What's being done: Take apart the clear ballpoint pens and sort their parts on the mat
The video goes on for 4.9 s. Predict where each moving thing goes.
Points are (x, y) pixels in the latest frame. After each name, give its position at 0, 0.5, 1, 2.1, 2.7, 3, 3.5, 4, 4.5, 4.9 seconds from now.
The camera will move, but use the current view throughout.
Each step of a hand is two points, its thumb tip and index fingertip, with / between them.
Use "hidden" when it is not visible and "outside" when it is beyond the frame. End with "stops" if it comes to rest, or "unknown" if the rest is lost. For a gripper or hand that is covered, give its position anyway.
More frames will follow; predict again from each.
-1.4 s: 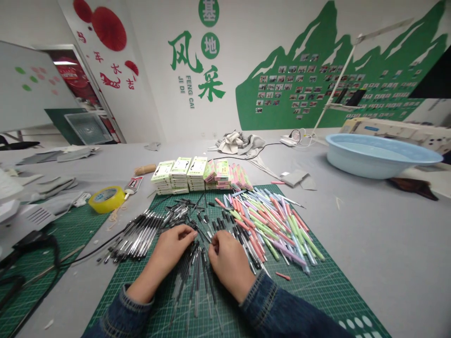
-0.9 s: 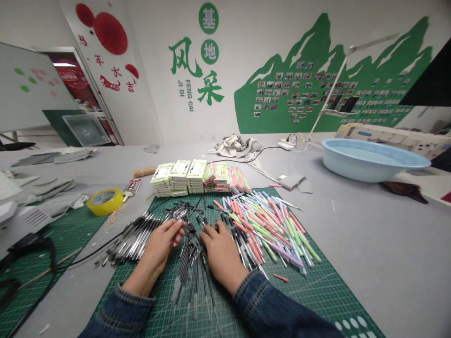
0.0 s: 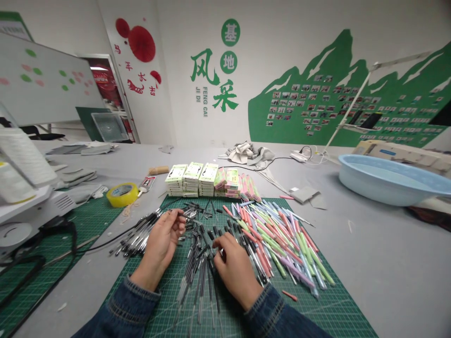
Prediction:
clear pen with black grip: (220, 248) (220, 249) (219, 236) (226, 236) stops
thin pen ink refill: (185, 217) (191, 222) (206, 227) hidden hidden hidden hidden hidden hidden hidden
left hand: (180, 212)/(182, 212) (179, 211)/(183, 213) (202, 229)/(205, 224) (180, 236)/(178, 239) (190, 235)/(192, 237) (210, 232)/(211, 231) (206, 229)/(208, 228) (209, 228)/(212, 232) (205, 215)/(205, 213) (210, 219)/(210, 216)
right hand: (222, 253)/(214, 250) (221, 253)/(214, 250) (219, 250)/(213, 244) (226, 247)/(219, 243) stops

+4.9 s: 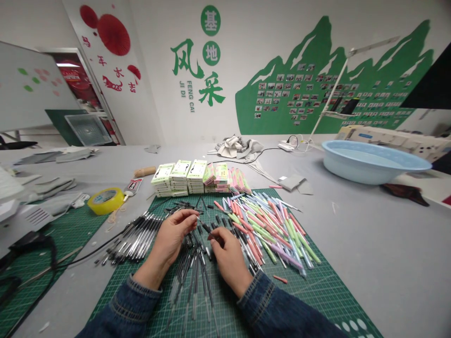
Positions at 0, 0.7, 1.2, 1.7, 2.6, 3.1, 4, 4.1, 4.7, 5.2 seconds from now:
clear pen with black grip: (211, 233) (204, 235) (205, 235) (204, 237) (131, 219) (112, 229) stops
left hand: (197, 217)/(197, 214) (196, 223)/(196, 215) (196, 222)/(197, 218) (198, 224)/(198, 224) (133, 218)/(138, 210) (134, 228)/(133, 225) (168, 222)/(171, 223) (169, 223)/(172, 224) (196, 248)/(197, 249) (211, 276)/(213, 282)
right hand: (215, 241)/(209, 241) (209, 237)/(202, 244) (208, 237)/(201, 243) (206, 239)/(199, 247) (210, 236)/(208, 236) (211, 237)/(209, 236) (221, 235)/(214, 231) (222, 237)/(214, 232) (222, 243)/(216, 239) (222, 243)/(219, 243)

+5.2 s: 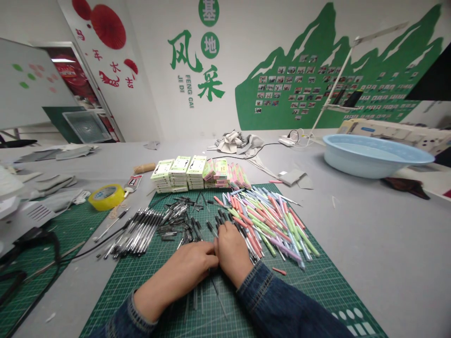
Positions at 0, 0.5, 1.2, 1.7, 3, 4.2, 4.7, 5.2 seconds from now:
clear pen with black grip: (218, 223) (219, 225) (216, 224) (210, 229) (210, 227) (212, 227) (205, 230) (204, 232)
thin pen ink refill: (217, 291) (227, 258) (199, 226) (192, 227) hidden hidden hidden hidden
small pen tip cone: hidden hidden hidden hidden (177, 211) (196, 216) (196, 224) hidden
left hand: (211, 268)/(213, 274) (208, 249)/(216, 251) (190, 218)/(190, 217) (176, 211)/(179, 211) (176, 212)/(178, 210) (196, 217)/(196, 213) (197, 225)/(197, 223) (199, 225)/(198, 219)
right hand: (222, 237)/(219, 236) (221, 231)/(220, 228) (206, 237)/(211, 234) (208, 229)/(203, 235) (209, 228)/(204, 227) (213, 230)/(206, 225) (207, 237)/(209, 237) (202, 239)/(209, 238)

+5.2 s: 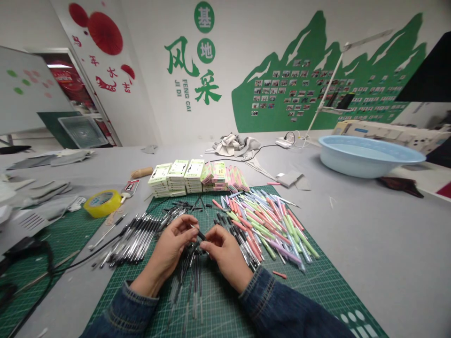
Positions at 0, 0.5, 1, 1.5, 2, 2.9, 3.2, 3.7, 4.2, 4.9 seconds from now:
clear pen with black grip: (203, 238) (204, 237) (205, 235) (197, 235) (123, 221) (118, 223) (115, 225) (107, 231) stops
clear pen with black grip: hidden hidden hidden hidden hidden hidden hidden hidden (209, 232) (211, 244)
thin pen ink refill: hidden hidden hidden hidden hidden hidden hidden hidden (179, 250) (176, 219)
left hand: (198, 230)/(197, 224) (197, 228)/(199, 225) (194, 226)/(199, 221) (202, 232)/(207, 229) (130, 219)/(130, 217) (129, 223)/(131, 223) (141, 221)/(143, 221) (181, 250)/(180, 254) (174, 248)/(171, 252) (171, 215)/(170, 216)
right hand: (201, 245)/(208, 243) (201, 243)/(204, 244) (204, 237)/(200, 246) (205, 236)/(200, 248) (207, 234)/(205, 237) (211, 235)/(209, 235) (212, 240)/(207, 236) (208, 251)/(202, 248) (221, 248)/(209, 243) (214, 248)/(208, 246)

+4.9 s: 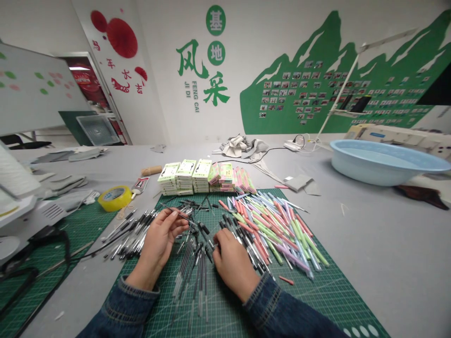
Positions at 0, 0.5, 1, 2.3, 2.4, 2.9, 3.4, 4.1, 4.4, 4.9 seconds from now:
clear pen with black grip: (217, 244) (216, 245) (209, 239) (224, 225) (224, 225) (219, 228) (218, 230) (214, 234) stops
thin pen ink refill: (185, 217) (187, 218) (203, 229) hidden hidden hidden hidden hidden hidden hidden
small pen tip cone: hidden hidden hidden hidden hidden (204, 207) (210, 217) hidden hidden hidden
left hand: (180, 213)/(179, 213) (181, 213)/(181, 213) (203, 228)/(207, 225) (190, 211)/(190, 213) (190, 212)/(191, 213) (202, 206)/(201, 206) (208, 215)/(209, 214) (209, 224)/(208, 222) (207, 222)/(211, 218) (209, 222)/(211, 222)
right hand: (221, 248)/(215, 246) (220, 250)/(214, 247) (212, 249)/(209, 248) (224, 226)/(220, 224) (224, 226)/(220, 224) (219, 231)/(217, 227) (217, 234)/(214, 228) (213, 234)/(209, 244) stops

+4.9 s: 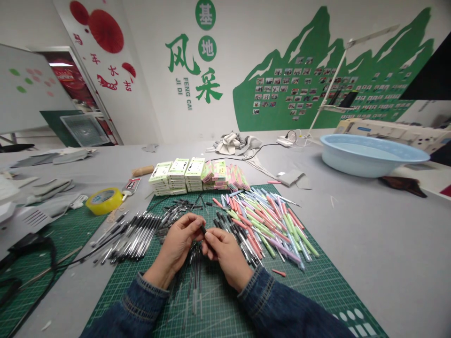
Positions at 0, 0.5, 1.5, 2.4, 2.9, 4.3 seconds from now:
right hand: (206, 232)/(201, 243) (207, 234)/(201, 245) (208, 233)/(205, 235) (213, 232)/(210, 231) (215, 235)/(207, 230) (213, 248)/(204, 241)

